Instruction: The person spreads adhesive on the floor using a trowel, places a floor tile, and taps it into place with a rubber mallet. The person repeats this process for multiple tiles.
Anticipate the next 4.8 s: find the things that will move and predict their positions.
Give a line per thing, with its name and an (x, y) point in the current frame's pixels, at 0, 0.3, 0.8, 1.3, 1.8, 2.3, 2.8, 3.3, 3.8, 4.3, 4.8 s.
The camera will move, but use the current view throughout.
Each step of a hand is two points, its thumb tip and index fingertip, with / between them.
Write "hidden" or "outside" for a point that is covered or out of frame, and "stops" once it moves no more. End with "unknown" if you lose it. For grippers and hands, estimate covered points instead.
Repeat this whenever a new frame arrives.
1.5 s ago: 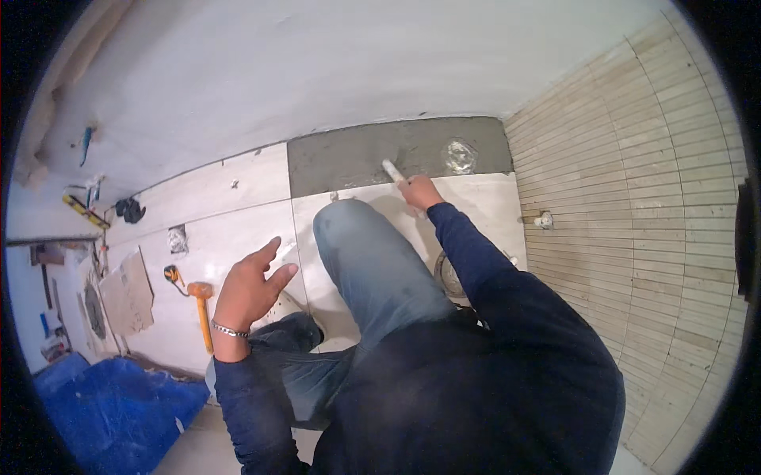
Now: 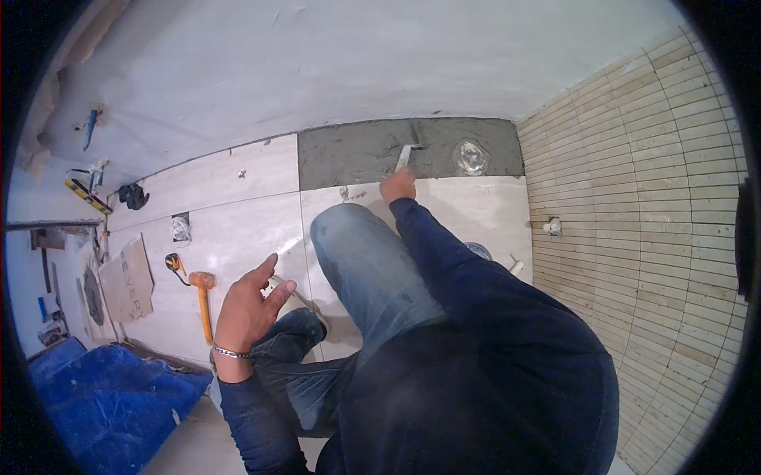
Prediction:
trowel with pale wooden handle: (407, 150) (383, 158) (395, 171) (421, 154) (374, 161) (393, 150) (413, 153) (394, 160) (386, 166) (359, 168) (348, 159)
left hand: (293, 285)/(272, 258) (294, 283)/(274, 258) (294, 282)/(273, 256) (291, 289)/(270, 265) (284, 300)/(263, 276) (291, 291)/(272, 267) (293, 288)/(275, 264) (290, 292)/(271, 265) (299, 297)/(282, 263) (306, 256)/(294, 226) (302, 237)/(296, 232)
right hand: (390, 179)/(401, 174) (385, 193)/(390, 185) (406, 211)/(410, 192) (408, 183)/(416, 177) (372, 195)/(377, 190) (411, 180)/(410, 167) (428, 180)/(429, 172) (404, 178)/(403, 183) (391, 184)/(389, 186) (358, 183)/(352, 189) (371, 175)/(359, 183)

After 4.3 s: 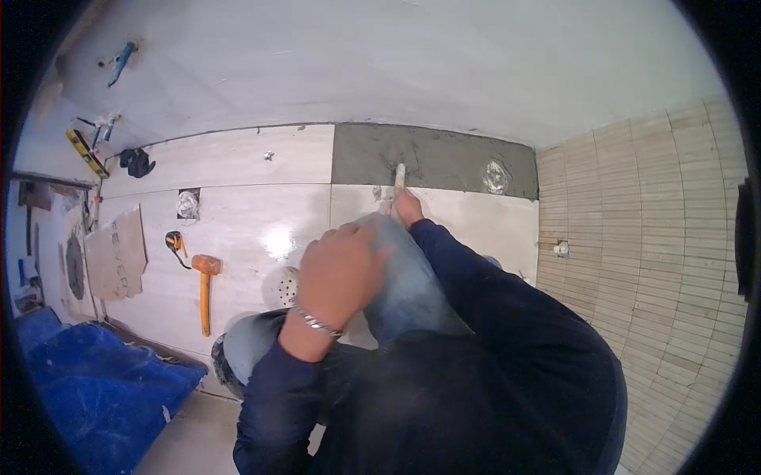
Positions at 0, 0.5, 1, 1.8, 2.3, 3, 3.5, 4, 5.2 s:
trowel with pale wooden handle: (401, 171) (401, 161) (282, 138) hidden (51, 262) (36, 241) (162, 170) (460, 201) (419, 179)
left hand: (388, 252)/(374, 219) (369, 232)/(352, 225) (243, 336)/(243, 323) (177, 397)/(195, 396) (106, 391)/(132, 395) (191, 426)/(186, 414) (207, 442)/(213, 431) (191, 381)/(203, 368) (465, 315)/(455, 308)
right hand: (398, 186)/(389, 191) (424, 181)/(409, 186) (332, 137)/(314, 164) unknown

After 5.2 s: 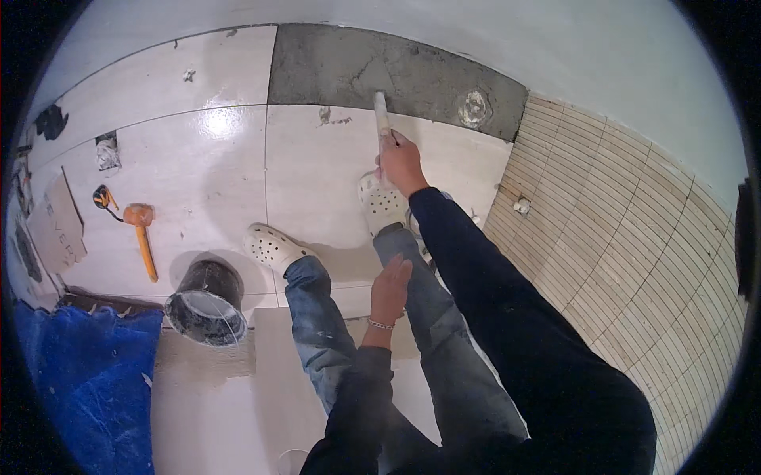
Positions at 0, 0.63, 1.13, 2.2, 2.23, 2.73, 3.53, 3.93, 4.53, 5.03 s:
trowel with pale wooden handle: (380, 103) (410, 103) (391, 99) (449, 123) (444, 121) (435, 95) (324, 97) (335, 57) (326, 102) (349, 96)
right hand: (383, 130)/(375, 137) (417, 130)/(400, 138) (409, 125)/(400, 133) (447, 143)/(429, 145) (435, 142)/(417, 143) (441, 116)/(433, 131) (348, 120)/(345, 138) (357, 73)/(373, 77) (356, 106)/(368, 123) (389, 93)/(399, 87)

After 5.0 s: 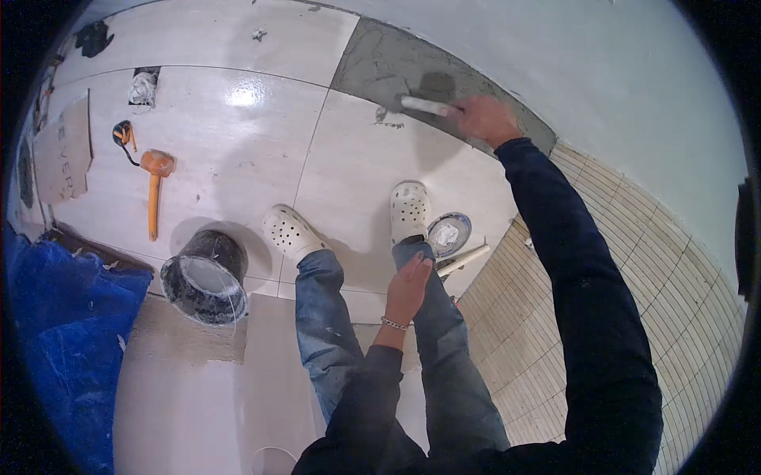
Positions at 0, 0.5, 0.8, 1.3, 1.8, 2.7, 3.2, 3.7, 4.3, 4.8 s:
trowel with pale wooden handle: (411, 103) (378, 110) (443, 107) (390, 80) (424, 83) (439, 109) (524, 139) (518, 144) (509, 145) (530, 189)
right hand: (452, 110)/(458, 108) (394, 146)/(397, 146) (459, 133)/(466, 136) (411, 102)/(414, 116) (430, 104)/(413, 110) (446, 140)/(442, 150) (513, 174)/(521, 168) (530, 167)/(529, 173) (510, 164)/(496, 168) (528, 211)/(526, 216)

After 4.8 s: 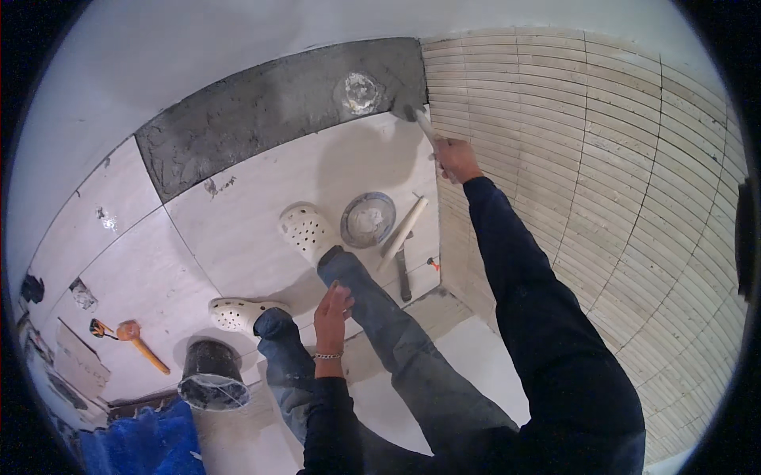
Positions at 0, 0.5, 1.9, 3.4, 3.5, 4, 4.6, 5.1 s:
trowel with pale wooden handle: (421, 119) (433, 125) (319, 110) (330, 114) (316, 112) (276, 122) (204, 180) (253, 140)
left hand: (337, 289)/(339, 283) (336, 289)/(339, 284) (337, 290)/(337, 282) (324, 295)/(328, 282) (323, 296)/(326, 282) (313, 300)/(319, 284) stops
right hand: (432, 144)/(437, 149) (446, 165)/(447, 148) (345, 133)/(340, 142) (358, 137)/(365, 130) (336, 132)/(335, 135) (300, 141)/(319, 134) (230, 194)/(238, 203) (297, 138)/(308, 121)

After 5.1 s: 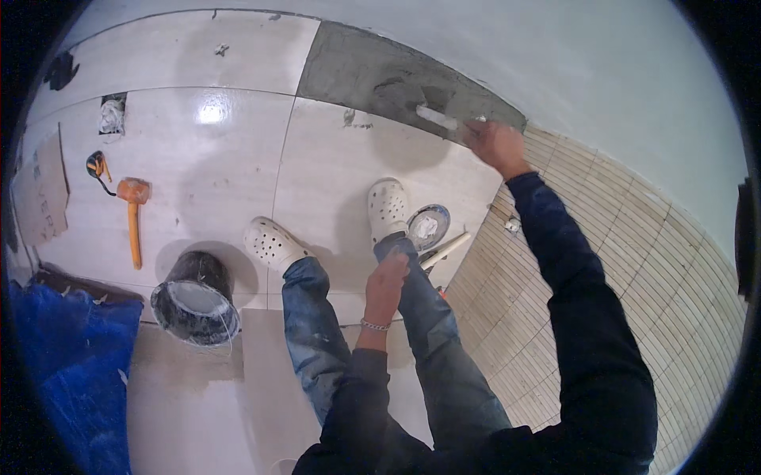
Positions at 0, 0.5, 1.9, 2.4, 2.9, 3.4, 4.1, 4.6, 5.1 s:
trowel with pale wooden handle: (426, 112) (408, 83) (353, 118) (406, 91) (371, 73) (345, 64) (470, 112) (446, 112) (482, 127)
right hand: (466, 136)/(473, 130) (429, 65)/(432, 62) (372, 150)/(354, 158) (428, 120)/(436, 112) (399, 96)/(399, 111) (342, 88)/(334, 93) (486, 140)/(479, 142) (469, 138)/(472, 137) (479, 150)/(477, 151)

